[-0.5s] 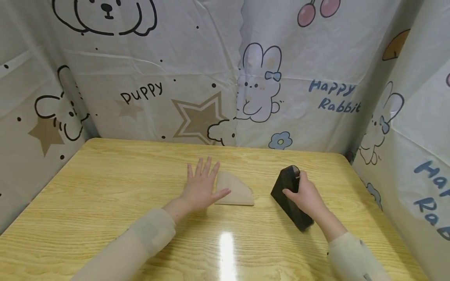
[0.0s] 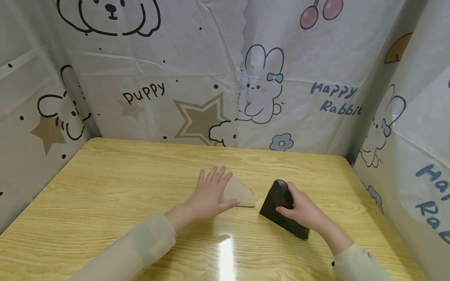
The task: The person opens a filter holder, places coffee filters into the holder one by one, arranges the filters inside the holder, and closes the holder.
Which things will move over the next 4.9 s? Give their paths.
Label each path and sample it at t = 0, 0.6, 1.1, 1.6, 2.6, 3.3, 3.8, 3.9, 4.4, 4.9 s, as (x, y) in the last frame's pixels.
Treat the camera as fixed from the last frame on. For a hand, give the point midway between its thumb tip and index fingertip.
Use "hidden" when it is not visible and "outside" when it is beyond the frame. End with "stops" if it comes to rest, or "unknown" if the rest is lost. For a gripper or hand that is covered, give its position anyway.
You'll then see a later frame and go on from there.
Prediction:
black filter holder with clear lid: (283, 210) (258, 215) (253, 214) (251, 215) (244, 212) (242, 212) (240, 212) (239, 212) (233, 210) (232, 210)
left hand: (230, 184) (239, 197) (235, 202) (233, 203) (224, 203) (220, 201) (216, 200) (214, 200) (208, 198) (212, 201)
right hand: (270, 196) (245, 204) (238, 205) (235, 194) (244, 190) (252, 189) (257, 189) stops

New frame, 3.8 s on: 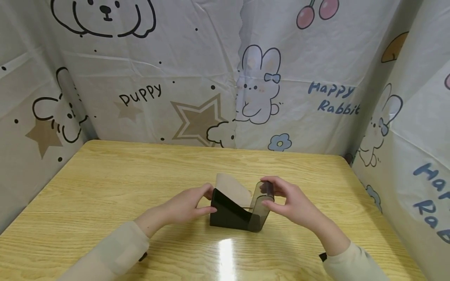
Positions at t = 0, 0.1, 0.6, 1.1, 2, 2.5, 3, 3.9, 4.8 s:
black filter holder with clear lid: (238, 214) (237, 214) (230, 212) (229, 212) (221, 205) stops
brown paper coffee filter: (233, 190) (233, 190) (233, 190) (233, 190) (233, 190) (233, 190) (233, 190) (253, 187) (259, 176)
left hand: (214, 202) (212, 202) (206, 199) (209, 202) (196, 194) stops
right hand: (255, 190) (254, 190) (255, 191) (255, 192) (261, 193) (263, 196) (241, 195) (261, 188) (273, 182)

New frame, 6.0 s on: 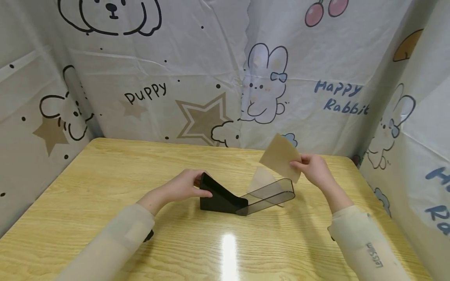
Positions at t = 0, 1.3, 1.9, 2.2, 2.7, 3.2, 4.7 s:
brown paper coffee filter: (281, 158) (257, 151) (239, 168) (234, 173) (231, 176) (230, 181) (224, 186)
right hand: (284, 163) (263, 159) (247, 173) (240, 177) (238, 182) (237, 185) (232, 189)

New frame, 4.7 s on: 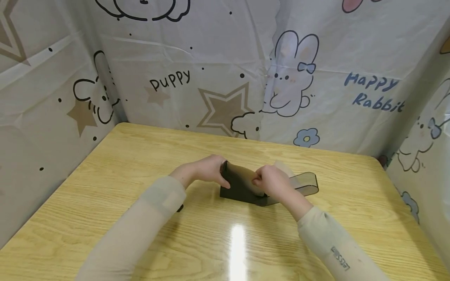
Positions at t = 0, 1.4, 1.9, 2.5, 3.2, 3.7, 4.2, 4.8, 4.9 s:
brown paper coffee filter: (283, 171) (283, 171) (283, 171) (283, 171) (281, 182) (282, 177) (287, 174) (301, 164) (303, 164)
right hand: (252, 181) (249, 184) (277, 151) (304, 163) (287, 186) (288, 183) (295, 177) (305, 169) (307, 167)

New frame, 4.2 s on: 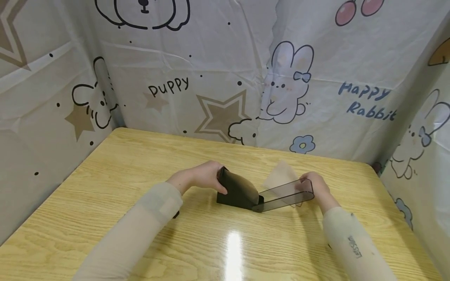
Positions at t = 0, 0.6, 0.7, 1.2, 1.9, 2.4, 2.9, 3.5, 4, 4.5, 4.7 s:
brown paper coffee filter: (283, 180) (296, 169) (297, 169) (315, 155) (312, 143) (288, 154) (271, 164) (258, 175) (255, 177) (254, 180) (253, 182)
left hand: (218, 186) (218, 185) (218, 185) (221, 186) (225, 186) stops
right hand: (291, 183) (301, 175) (303, 173) (318, 161) (317, 150) (296, 159) (280, 167) (266, 176) (261, 179) (259, 183) (258, 184)

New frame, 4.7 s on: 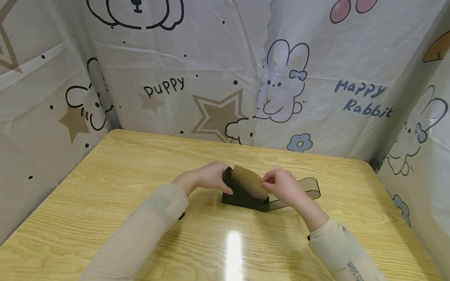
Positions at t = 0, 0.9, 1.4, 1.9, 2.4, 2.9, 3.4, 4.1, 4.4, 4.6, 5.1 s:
brown paper coffee filter: (281, 192) (281, 192) (281, 192) (281, 192) (281, 192) (281, 192) (281, 192) (276, 180) (283, 179) (285, 179) (296, 162)
right hand: (255, 184) (253, 187) (252, 189) (252, 190) (260, 179) (301, 160) (289, 185) (287, 189) unknown

